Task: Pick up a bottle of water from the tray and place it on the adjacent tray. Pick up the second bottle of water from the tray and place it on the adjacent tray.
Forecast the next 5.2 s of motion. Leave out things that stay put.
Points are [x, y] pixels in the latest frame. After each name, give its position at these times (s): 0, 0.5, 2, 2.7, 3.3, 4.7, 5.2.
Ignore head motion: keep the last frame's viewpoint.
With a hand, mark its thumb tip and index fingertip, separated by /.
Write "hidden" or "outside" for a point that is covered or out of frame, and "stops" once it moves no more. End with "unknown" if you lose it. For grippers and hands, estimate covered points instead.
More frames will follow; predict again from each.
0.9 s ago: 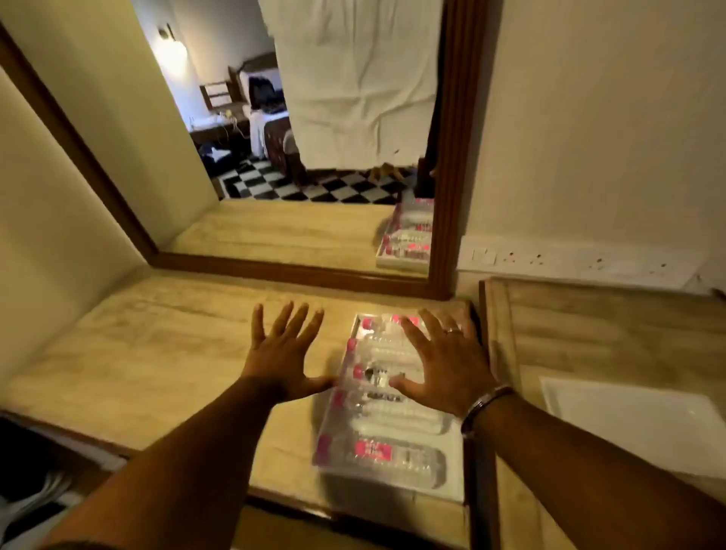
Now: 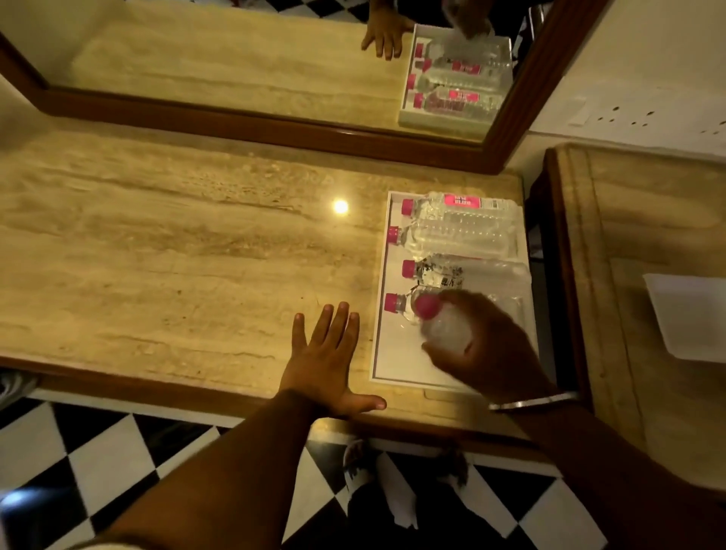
clear water bottle with pink cap: [446, 325] [475, 350] outside outside stops
clear water bottle with pink cap: [417, 304] [417, 304] [417, 304] [417, 304] [417, 304] [513, 326] outside
left hand: [384, 401]/[351, 318] [386, 403]/[350, 313] outside/[633, 331] outside/[644, 334] [401, 426]/[325, 347] [376, 402]/[336, 324] [547, 415]/[472, 325]
right hand: [419, 348]/[435, 297] [483, 344]/[488, 312] outside outside [483, 345]/[480, 283] [534, 313]/[557, 294] outside

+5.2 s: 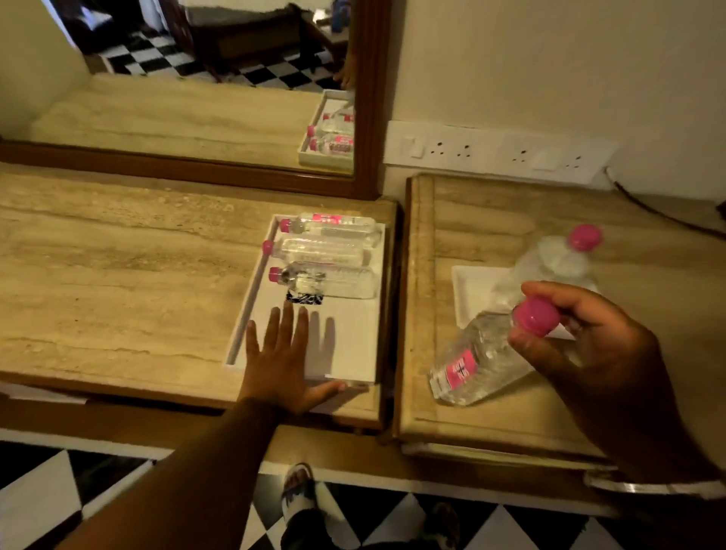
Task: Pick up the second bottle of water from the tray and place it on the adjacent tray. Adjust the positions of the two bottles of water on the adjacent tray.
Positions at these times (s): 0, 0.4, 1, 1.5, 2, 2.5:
clear water bottle with pink cap: [542, 270] [542, 270] [542, 270] [525, 277] [511, 275] [513, 272]
clear water bottle with pink cap: [488, 355] [660, 343] [589, 278] [555, 277] stops
left hand: [346, 378]/[304, 311] [513, 394]/[433, 321] [507, 398]/[436, 322] [544, 323]/[499, 263] [528, 315]/[506, 265] [539, 306]/[512, 267]
right hand: [506, 334]/[521, 284] [716, 315]/outside [636, 247]/[648, 196] [557, 324]/[589, 263] [546, 318]/[569, 288] [558, 320]/[567, 290]

